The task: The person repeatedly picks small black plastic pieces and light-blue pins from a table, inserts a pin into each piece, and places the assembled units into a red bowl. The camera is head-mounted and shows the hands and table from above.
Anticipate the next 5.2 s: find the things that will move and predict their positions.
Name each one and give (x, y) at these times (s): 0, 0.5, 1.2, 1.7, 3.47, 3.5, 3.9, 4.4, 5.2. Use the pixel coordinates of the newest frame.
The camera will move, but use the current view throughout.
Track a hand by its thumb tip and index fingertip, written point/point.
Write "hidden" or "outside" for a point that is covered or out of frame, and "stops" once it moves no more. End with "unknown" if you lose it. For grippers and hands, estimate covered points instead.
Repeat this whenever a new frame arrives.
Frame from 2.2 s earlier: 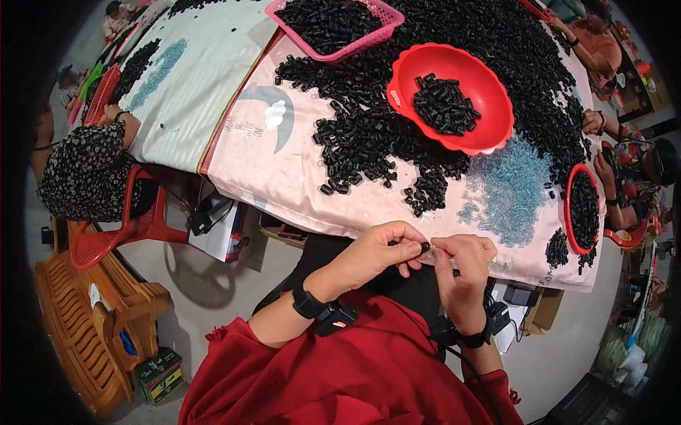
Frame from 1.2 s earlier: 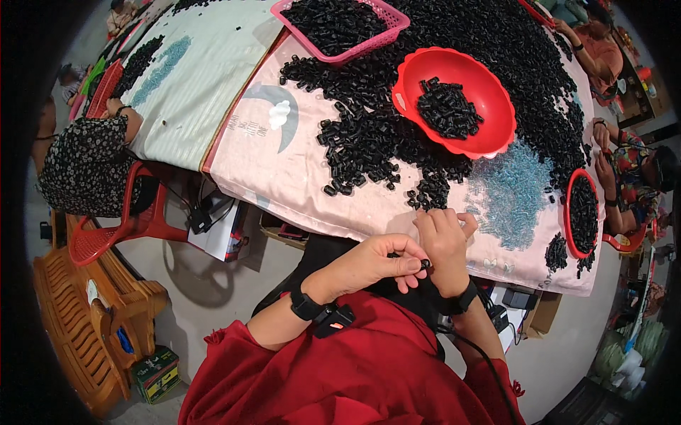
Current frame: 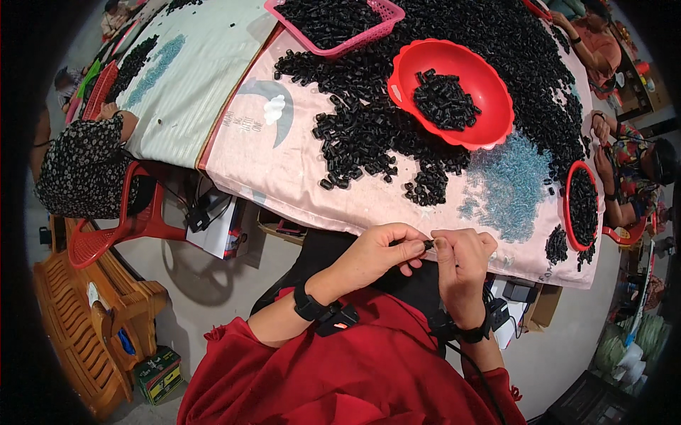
left hand: (420, 244)/(427, 246) (425, 249)/(431, 250) (422, 246)/(428, 254) (422, 246)/(426, 254) (421, 181)/(430, 179) (426, 167)/(433, 164) (468, 89)/(470, 93) (372, 145)/(370, 136) (377, 184)/(377, 169)
right hand: (437, 239)/(437, 238) (437, 241)/(437, 240) (422, 263)/(433, 239) (417, 264)/(429, 247) (472, 230)/(477, 226) (472, 231)/(477, 226) (474, 229)/(475, 220) (467, 229)/(468, 220) (466, 231)/(466, 224)

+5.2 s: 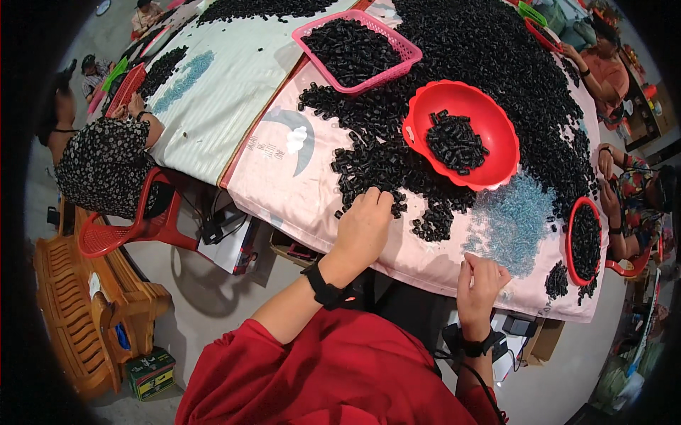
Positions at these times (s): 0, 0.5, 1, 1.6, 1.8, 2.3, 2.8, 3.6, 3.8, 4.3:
black plastic shell piece: hidden hidden hidden hidden hidden (434, 276) (434, 280) (434, 280) (427, 278) (418, 292)
left hand: (387, 218)/(388, 204) (390, 225)/(386, 216) (405, 217)/(403, 208) (395, 223)/(398, 211) (414, 244)/(415, 237) (428, 274)/(441, 276) (427, 278)/(437, 278) (430, 278)/(440, 280) (425, 276)/(435, 277) (413, 291)/(425, 292)
right hand: (468, 266)/(468, 259) (465, 267)/(468, 257) (464, 268)/(466, 259) (465, 266)/(465, 259) (468, 267)/(469, 261) (454, 278)/(457, 271) (439, 281)/(439, 272) (436, 285)/(437, 271) (436, 285)/(436, 265) (417, 245)/(414, 228)

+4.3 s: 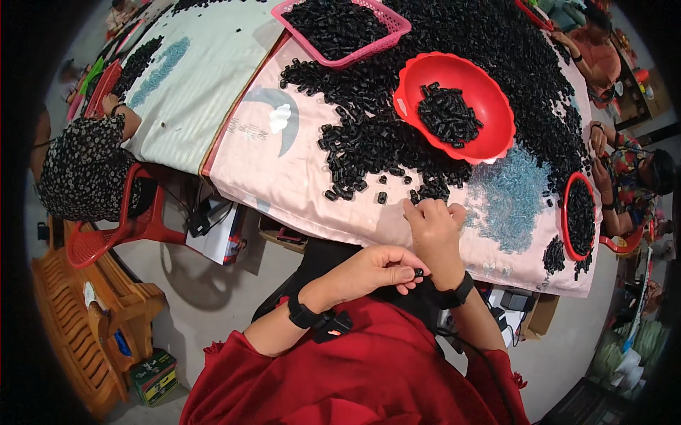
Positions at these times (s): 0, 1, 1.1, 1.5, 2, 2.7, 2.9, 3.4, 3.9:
black plastic shell piece: (418, 272) (427, 255) (426, 256) (427, 257) (427, 259) (426, 257) (427, 260) (426, 258) (427, 265)
small black plastic insert: hidden (436, 252) (434, 252) (432, 255) (431, 256) hidden hidden hidden (429, 263)
left hand: (413, 271)/(425, 272) (421, 258)/(428, 257) (420, 258)/(428, 257) (421, 261)/(427, 261) (420, 263)/(427, 264) (422, 256)/(426, 264) (422, 257)/(425, 265) (421, 253)/(425, 264) (421, 260)/(422, 274)
right hand: (413, 222)/(408, 204) (438, 257)/(439, 243) (436, 258)/(438, 243) (434, 260)/(434, 246) (434, 261)/(431, 246) (419, 272)/(428, 247) (419, 272)/(429, 249) (420, 269)/(429, 250) (418, 275)/(433, 277)

